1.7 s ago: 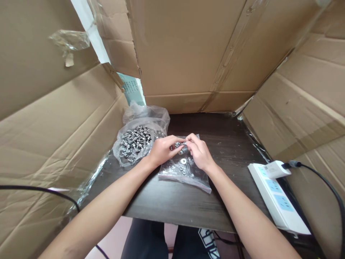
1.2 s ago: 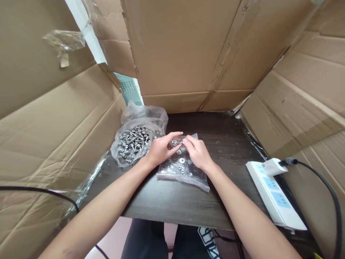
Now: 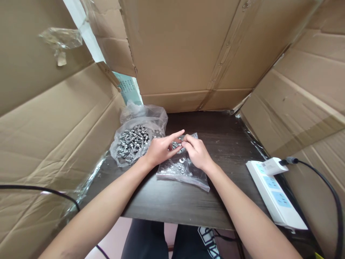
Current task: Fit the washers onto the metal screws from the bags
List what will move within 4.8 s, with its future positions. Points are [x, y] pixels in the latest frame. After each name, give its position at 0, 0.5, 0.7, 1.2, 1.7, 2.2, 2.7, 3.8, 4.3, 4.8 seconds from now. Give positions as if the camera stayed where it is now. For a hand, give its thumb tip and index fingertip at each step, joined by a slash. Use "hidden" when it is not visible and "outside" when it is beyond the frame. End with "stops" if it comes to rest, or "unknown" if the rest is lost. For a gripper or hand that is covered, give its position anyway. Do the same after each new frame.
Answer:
metal screw with washers and nut: [180, 143] [180, 142] [180, 143] [180, 143] [180, 143] [180, 142] [180, 142] [180, 142] [179, 142] [160, 127]
left hand: [181, 146]/[184, 132] [180, 146]/[183, 133] [179, 145]/[184, 134] [180, 146]/[186, 133] [181, 146]/[187, 134] [180, 145]/[186, 134] [180, 146]/[186, 133] [180, 146]/[186, 133] [179, 145]/[184, 138] [160, 130]/[160, 127]

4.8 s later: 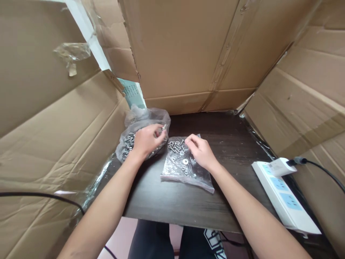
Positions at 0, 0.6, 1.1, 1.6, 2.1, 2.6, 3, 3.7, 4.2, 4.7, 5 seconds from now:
left hand: [163, 132]/[163, 129] [172, 146]/[176, 144] [179, 150]/[181, 145] [179, 147]/[183, 144] [177, 148]/[178, 145] [176, 148]/[178, 146] [177, 146]/[178, 145] [178, 147]/[178, 146] [179, 146]/[178, 146] [180, 146]/[179, 146] [178, 144]/[178, 143]
right hand: [185, 140]/[186, 147] [184, 149]/[179, 146] [187, 148]/[183, 149] [183, 146]/[186, 141] [184, 154]/[183, 153] [185, 147]/[185, 145] [182, 146]/[180, 143] [184, 143]/[179, 142] [185, 143]/[179, 143] stops

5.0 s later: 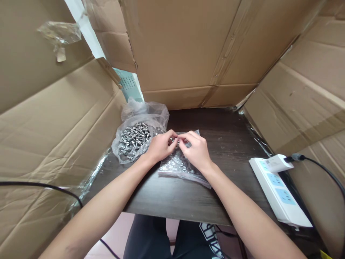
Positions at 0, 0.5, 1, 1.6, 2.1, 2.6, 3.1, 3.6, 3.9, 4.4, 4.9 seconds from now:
small metal nut: hidden hidden hidden hidden hidden hidden [181, 143] [183, 138] stops
right hand: [182, 140]/[177, 140] [173, 156]/[170, 156] [185, 136]/[184, 135] [183, 139]/[180, 138] [181, 139]/[180, 138] [176, 144]/[188, 155] [181, 143]/[184, 149] [184, 140]/[180, 136] [182, 139]/[180, 137] [182, 139]/[178, 135] [182, 138]/[179, 138]

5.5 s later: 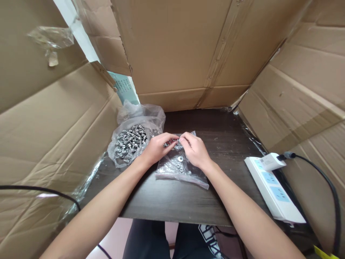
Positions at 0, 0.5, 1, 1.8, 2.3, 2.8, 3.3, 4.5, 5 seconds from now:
right hand: [181, 138]/[181, 145] [181, 137]/[183, 148] [180, 138]/[183, 147] [181, 144]/[180, 138] [182, 137]/[182, 145] [178, 138]/[180, 146] [180, 141]/[181, 144] [181, 142]/[179, 141] [181, 140]/[180, 144]

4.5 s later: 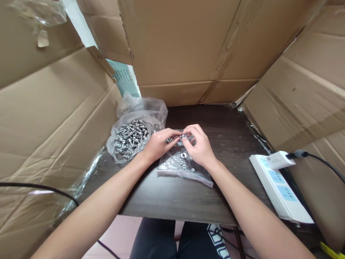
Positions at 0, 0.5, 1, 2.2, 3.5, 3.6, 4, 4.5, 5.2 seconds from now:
right hand: [184, 138]/[182, 137] [184, 135]/[183, 140] [185, 133]/[186, 143] [184, 135]/[186, 144] [185, 134]/[184, 143] [185, 133]/[184, 142] [185, 134]/[185, 140] [184, 133]/[187, 144] [182, 135]/[185, 144]

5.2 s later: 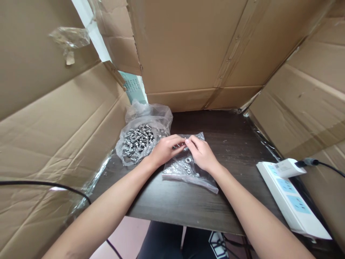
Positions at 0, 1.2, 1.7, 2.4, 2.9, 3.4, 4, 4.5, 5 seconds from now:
right hand: [186, 140]/[189, 148] [188, 139]/[191, 149] [187, 141]/[189, 149] [188, 143]/[187, 140] [190, 145]/[188, 138] [188, 144]/[187, 140] [189, 139]/[192, 150] stops

